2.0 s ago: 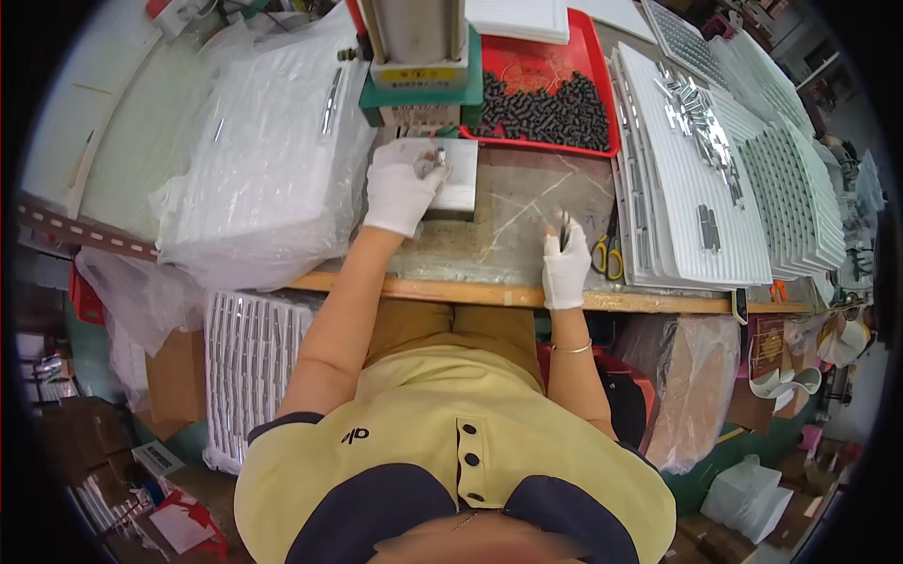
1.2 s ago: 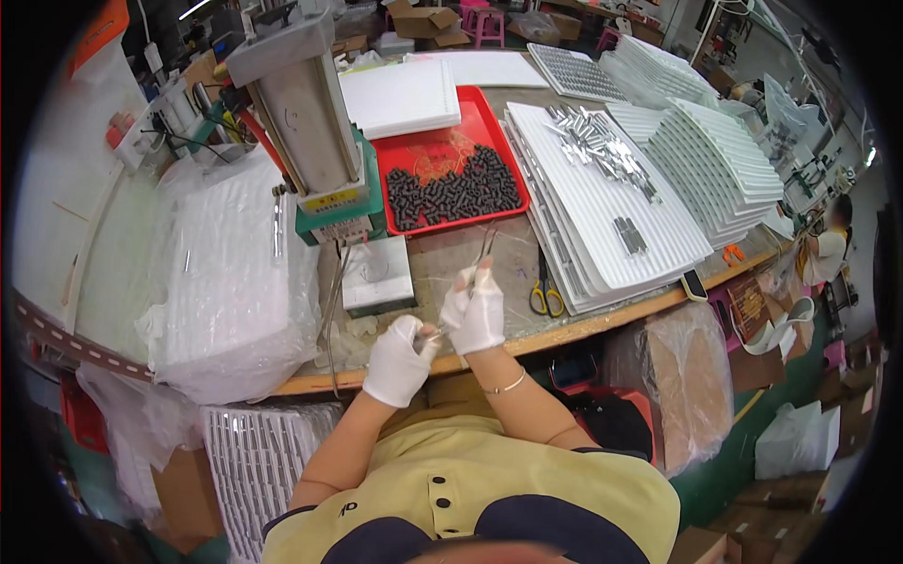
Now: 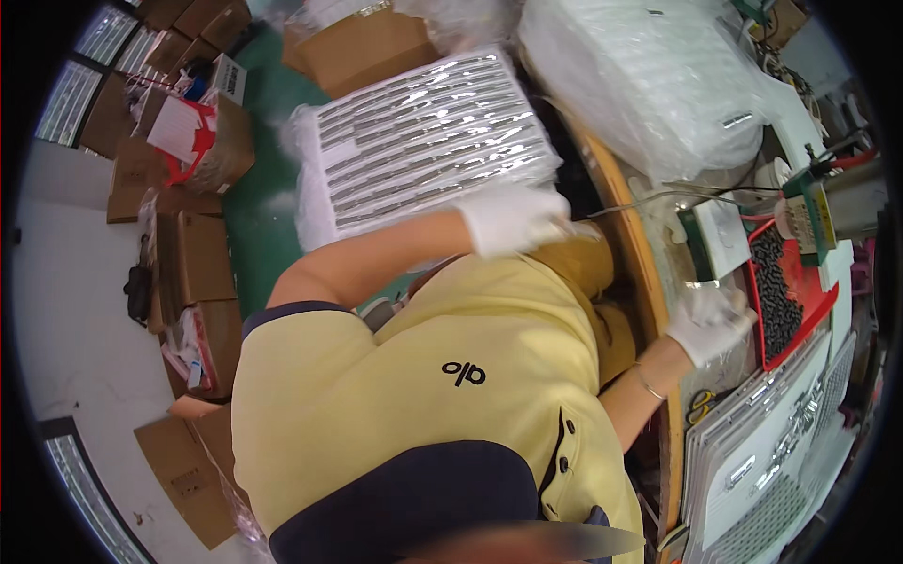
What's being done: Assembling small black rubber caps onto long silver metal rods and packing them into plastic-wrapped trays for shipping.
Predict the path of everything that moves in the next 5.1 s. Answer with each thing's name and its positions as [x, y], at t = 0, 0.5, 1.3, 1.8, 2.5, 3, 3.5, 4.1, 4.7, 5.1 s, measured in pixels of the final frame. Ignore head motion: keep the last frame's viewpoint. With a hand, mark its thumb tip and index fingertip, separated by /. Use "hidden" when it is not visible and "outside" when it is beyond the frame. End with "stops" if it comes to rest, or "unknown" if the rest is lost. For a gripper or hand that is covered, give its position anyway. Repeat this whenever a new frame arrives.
metal tweezers: [736, 333] [725, 348] [719, 374] [716, 379] [715, 516] [721, 505] [727, 519] [723, 421] [748, 335] [758, 318]
assembled silver metal rod: [576, 230] [332, 147] [326, 151] hidden hidden hidden hidden hidden hidden hidden
short silver metal tube: [746, 129] [746, 129] [746, 129] [746, 129] [746, 129] [746, 129] [746, 129] [746, 129] [746, 129] [746, 108]
left hand: [561, 236]/[557, 226] [337, 155]/[336, 145] [321, 156]/[316, 147] [324, 162]/[325, 153] [525, 176]/[545, 157] [749, 442]/[745, 437] [743, 449]/[743, 444] [669, 62]/[664, 59] [712, 130]/[698, 113] [709, 97]/[701, 93]
right hand: [756, 309]/[741, 308] [749, 359]/[735, 338] [738, 388]/[730, 366] [736, 389]/[729, 366] [722, 496]/[723, 480] [719, 500]/[715, 499] [726, 510]/[722, 501] [721, 413]/[709, 409] [746, 342]/[743, 342] [757, 323]/[754, 328]

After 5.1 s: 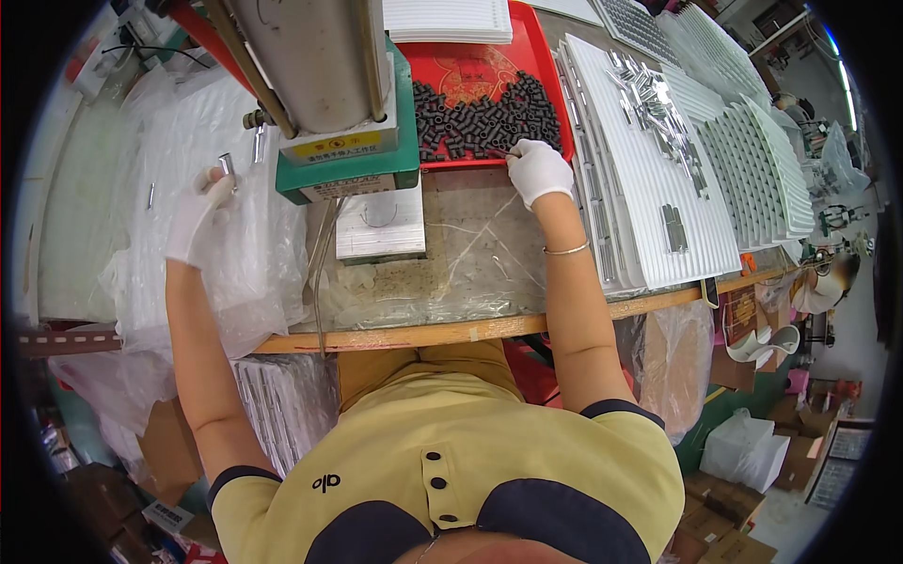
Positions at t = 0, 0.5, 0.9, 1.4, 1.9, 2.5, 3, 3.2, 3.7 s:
metal tweezers: [508, 152] [507, 150] [507, 153] [475, 212] [602, 151] [577, 172] [555, 191] [551, 221] [426, 270]
short silver metal tube: [227, 169] [399, 261] [428, 241] [438, 226] [423, 244] [292, 359] [136, 205] hidden hidden
left hand: [230, 182]/[229, 179] [391, 288]/[391, 262] [425, 263]/[422, 243] [438, 240]/[435, 221] [418, 259]/[416, 242] [333, 333]/[320, 317] [152, 185]/[147, 189] [171, 191]/[159, 199] [157, 190]/[152, 197]
right hand: [513, 158]/[519, 158] [518, 155]/[521, 155] [513, 155]/[517, 156] [497, 216]/[495, 208] [602, 152]/[606, 147] [644, 112]/[652, 112] [542, 191]/[552, 191] [534, 222]/[542, 220] [415, 285]/[425, 272]

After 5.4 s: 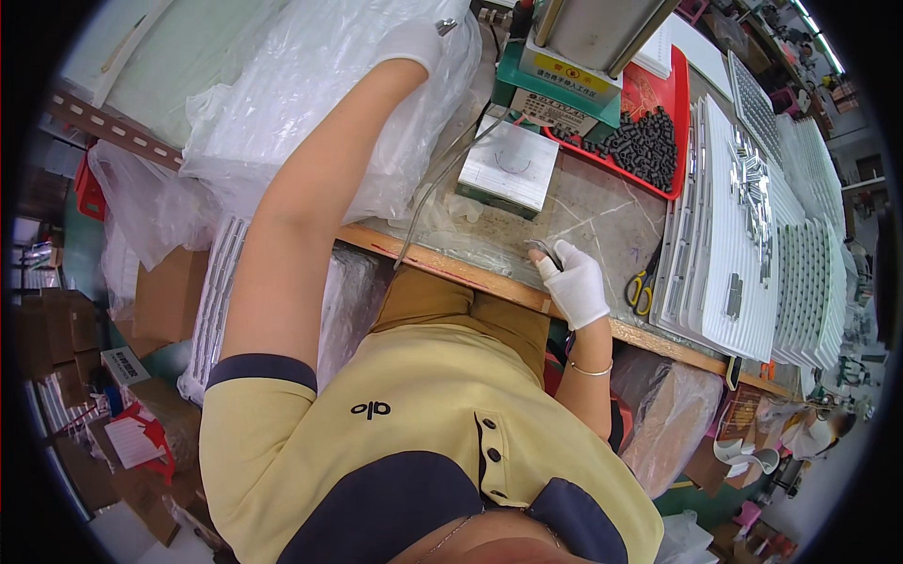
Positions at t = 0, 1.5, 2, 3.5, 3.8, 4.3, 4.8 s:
metal tweezers: [546, 254] [497, 164] [541, 204] [448, 172] [469, 183] [505, 203] [543, 226]
plastic-wrapped white foam tray: [325, 106] [342, 170] [329, 210] [304, 198] [248, 218] [230, 244] [394, 209]
short silver metal tube: [446, 25] [445, 181] [505, 223] hidden hidden hidden hidden
left hand: [432, 39]/[427, 38] [470, 235]/[469, 199] [344, 295]/[325, 258] [239, 320]/[225, 311] [164, 317]/[164, 312] [117, 165]/[119, 114] [204, 189]/[208, 172]
right hand: [532, 256]/[551, 266] [467, 167]/[473, 169] [528, 211]/[524, 214] [411, 183]/[418, 177] [444, 212]/[453, 214] [320, 284]/[409, 40] [495, 226]/[515, 223]

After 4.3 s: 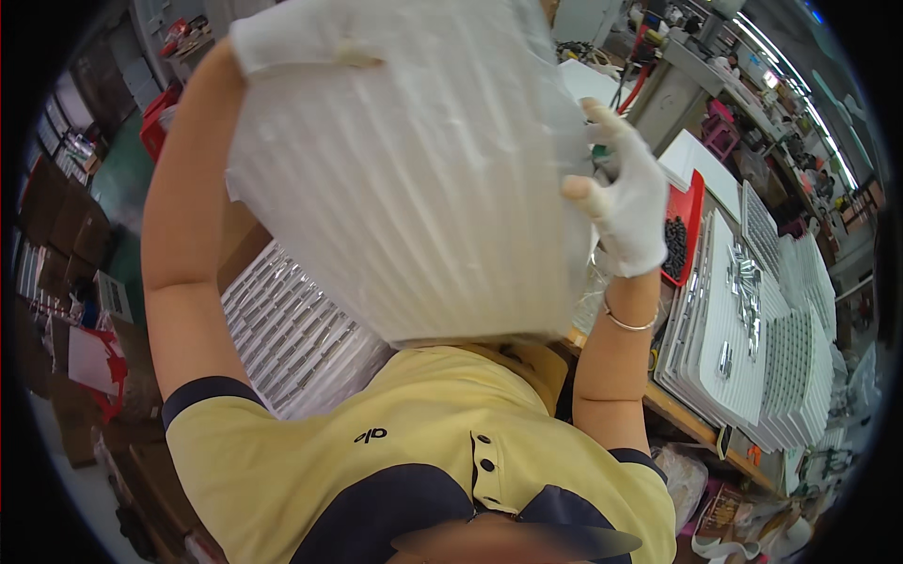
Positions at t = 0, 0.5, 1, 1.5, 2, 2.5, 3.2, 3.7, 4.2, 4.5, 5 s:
metal tweezers: [566, 250] [591, 269] [555, 347] hidden hidden hidden hidden [346, 241] [371, 231] [429, 261] [549, 335]
plastic-wrapped white foam tray: [409, 176] [489, 232] [467, 234] [419, 193] [412, 222] [450, 204] [239, 271] [276, 317] [297, 288] [306, 295] [347, 281]
left hand: [351, 71]/[373, 44] [342, 153]/[340, 147] [398, 343]/[394, 330] [305, 278]/[295, 261] [201, 207]/[201, 168] [273, 242]/[260, 223] [88, 296]/[91, 271] [160, 353]/[142, 324] [315, 294]/[301, 254] [320, 285]/[303, 248] [347, 317]/[336, 264]
right hand: [552, 175]/[590, 114] [559, 261]/[570, 267] [527, 348]/[550, 360] [681, 331]/[698, 299] [666, 216]/[666, 223] [658, 234]/[649, 244] [405, 157]/[428, 166] [332, 258]/[350, 254] [357, 239]/[381, 234] [420, 264]/[423, 250] [532, 334]/[531, 321]

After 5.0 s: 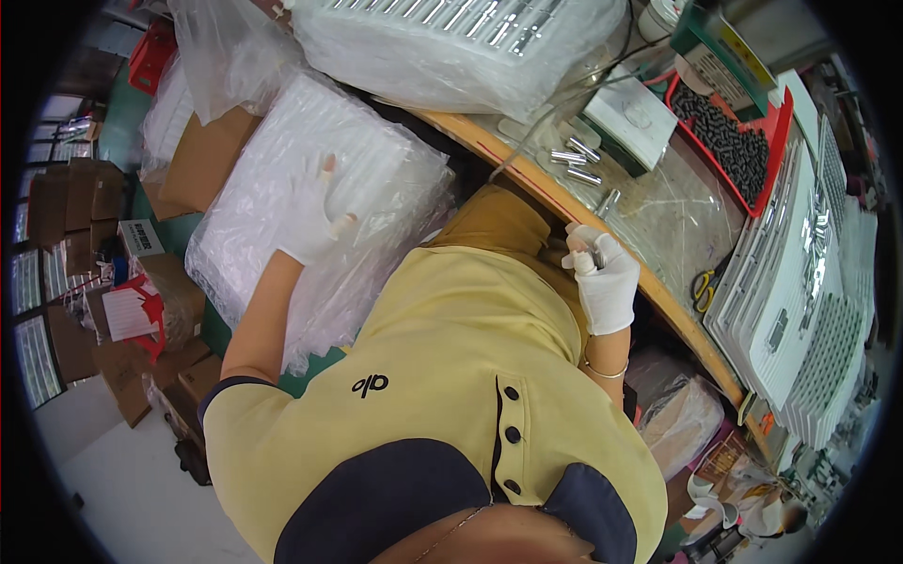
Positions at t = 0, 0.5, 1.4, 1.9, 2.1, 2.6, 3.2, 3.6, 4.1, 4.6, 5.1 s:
metal tweezers: [594, 254] [649, 269] [735, 206] [729, 166] [728, 200] [719, 198] [708, 197] [700, 196] [699, 196] [694, 233] [717, 214]
short silver metal tube: hidden [560, 158] [558, 148] [623, 159] [658, 166] [649, 186] [639, 164] [645, 172] [640, 124] [636, 111] [638, 114]
thin silver metal rod: hidden hidden hidden hidden hidden hidden hidden [692, 178] [646, 111] [646, 96] [651, 99]
left hand: [352, 218]/[330, 160] [334, 213]/[323, 157] [545, 154]/[551, 141] [617, 170]/[623, 155] [645, 174]/[654, 162] [636, 190]/[647, 180] [629, 176]/[635, 160] [635, 185]/[638, 167] [641, 133]/[640, 116] [628, 118]/[632, 90] [570, 153]/[577, 143]
right hand: [572, 249]/[573, 232] [632, 259]/[635, 248] [734, 215]/[737, 211] [734, 176]/[733, 176] [723, 202]/[722, 193] [763, 232]/[760, 218] [804, 236]/[807, 249] [680, 184]/[682, 181] [671, 181]/[692, 164] [680, 223]/[690, 213] [714, 223]/[718, 220]

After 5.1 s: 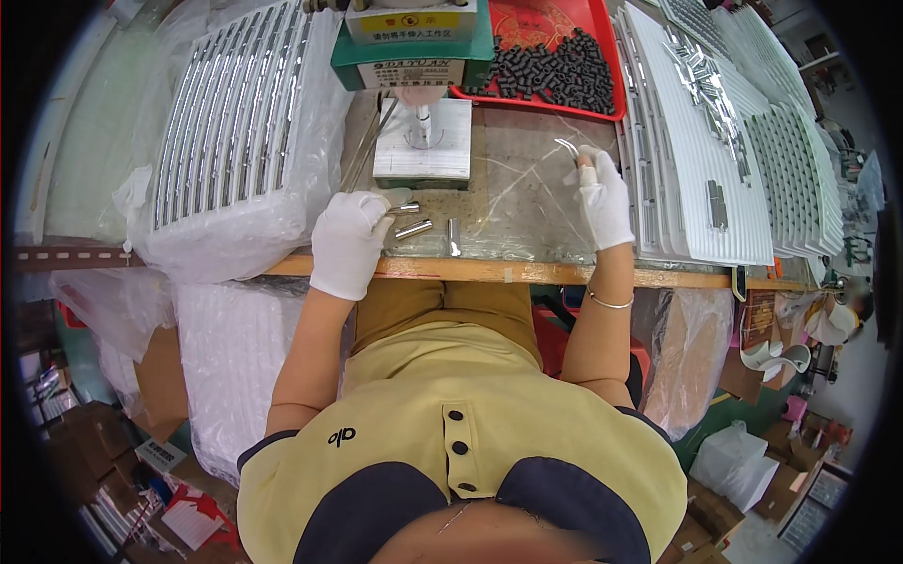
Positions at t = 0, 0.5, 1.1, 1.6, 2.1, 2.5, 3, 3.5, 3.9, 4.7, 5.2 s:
metal tweezers: [573, 152] [572, 129] [555, 118] [565, 160] [548, 216] [571, 193] [568, 192] [595, 203] [594, 197] [618, 215] [597, 225]
short silver metal tube: [425, 134] [425, 134] [425, 134] [449, 171] [519, 202] [539, 208] [535, 207] [560, 212] [566, 203] [606, 214] [591, 221]
thin silver metal rod: [423, 116] [423, 116] [423, 116] [431, 135] [534, 197] [554, 187] [552, 185] [581, 192] [583, 193] hidden hidden
short silver metal tube: [404, 209] [399, 205] [376, 167] [429, 193] [484, 223] [485, 223] [488, 216] [499, 213] [492, 222] [534, 148] [565, 203]
left hand: [389, 220]/[387, 208] [388, 214]/[388, 202] [392, 181]/[379, 163] [449, 171]/[448, 159] [501, 236]/[482, 217] [502, 239]/[494, 212] [500, 236]/[487, 210] [505, 233]/[502, 211] [493, 239]/[497, 216] [536, 158]/[527, 140] [564, 225]/[572, 208]
right hand: [574, 164]/[578, 155] [569, 129]/[575, 129] [562, 130]/[562, 131] [546, 168]/[545, 166] [503, 222]/[514, 199] [560, 195]/[534, 192] [554, 193]/[531, 188] [578, 200]/[560, 192] [580, 195]/[573, 190] [602, 213]/[602, 210] [587, 230]/[589, 223]

